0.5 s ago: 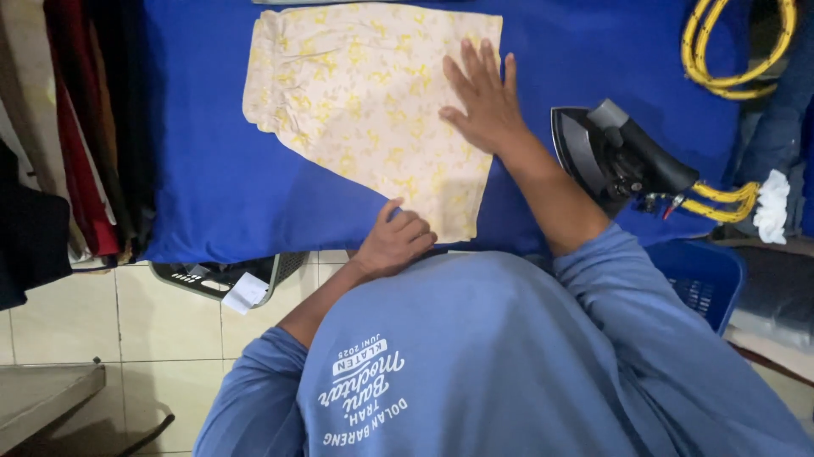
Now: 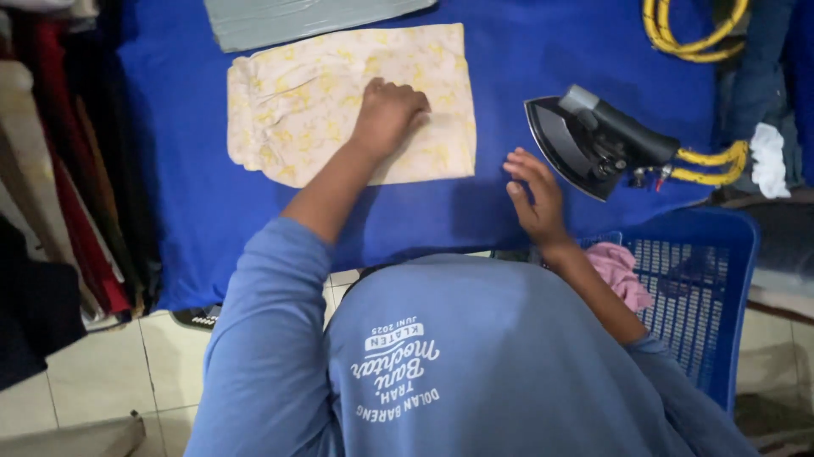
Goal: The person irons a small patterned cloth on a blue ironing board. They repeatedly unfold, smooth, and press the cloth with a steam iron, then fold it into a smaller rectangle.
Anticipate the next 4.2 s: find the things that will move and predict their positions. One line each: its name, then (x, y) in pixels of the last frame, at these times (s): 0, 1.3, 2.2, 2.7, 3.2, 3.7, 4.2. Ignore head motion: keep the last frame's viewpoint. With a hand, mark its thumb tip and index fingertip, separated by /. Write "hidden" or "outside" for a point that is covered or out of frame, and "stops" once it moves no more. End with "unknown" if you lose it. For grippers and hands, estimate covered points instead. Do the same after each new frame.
cream cloth shorts with yellow pattern: (351, 107) (360, 109) (357, 104) (357, 104) (357, 104) (371, 106) (368, 107)
black steam iron with yellow cord: (589, 141) (589, 141) (557, 162) (358, 162) (459, 123) (537, 118) (528, 165)
left hand: (426, 117)/(422, 112) (292, 172)/(283, 172) (286, 163)/(271, 162) (281, 160)/(270, 161) (277, 159)/(271, 161) (281, 161)/(245, 145) (276, 167)/(237, 153)
right hand: (512, 183)/(505, 166) (459, 204)/(455, 176) (542, 156)/(554, 154) (323, 185)/(335, 151) (435, 111)/(449, 92) (518, 84)/(539, 94) (488, 164)/(502, 142)

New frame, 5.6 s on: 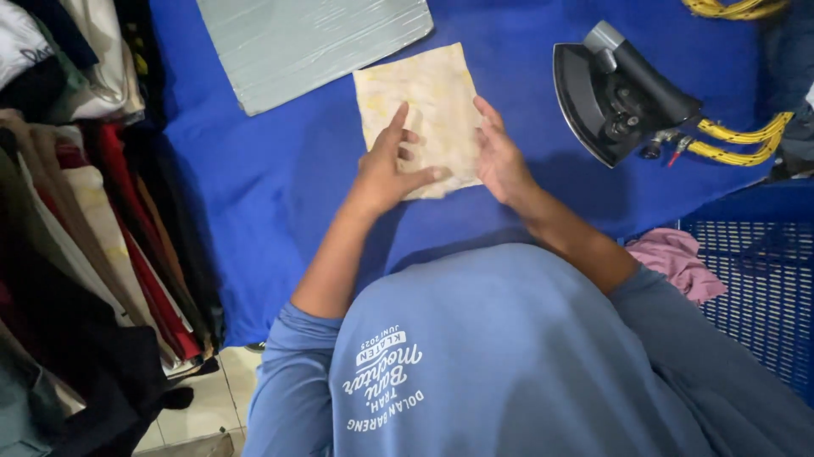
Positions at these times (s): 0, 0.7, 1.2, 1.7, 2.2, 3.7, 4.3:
cream cloth shorts with yellow pattern: (420, 122) (421, 121) (423, 123) (423, 120) (419, 126) (455, 165) (455, 165)
black steam iron with yellow cord: (616, 99) (616, 99) (616, 99) (616, 99) (616, 99) (615, 166) (445, 74)
left hand: (427, 172)/(398, 105) (385, 123)/(381, 92) (381, 133)/(368, 104) (397, 197)/(393, 194) (393, 194)/(394, 195) (326, 231)/(324, 216) (330, 226)/(333, 218)
right hand: (482, 123)/(475, 102) (440, 131)/(433, 97) (448, 150)/(448, 116) (435, 189)/(436, 174) (431, 174)/(438, 172) (612, 141)/(626, 146) (414, 46)/(438, 40)

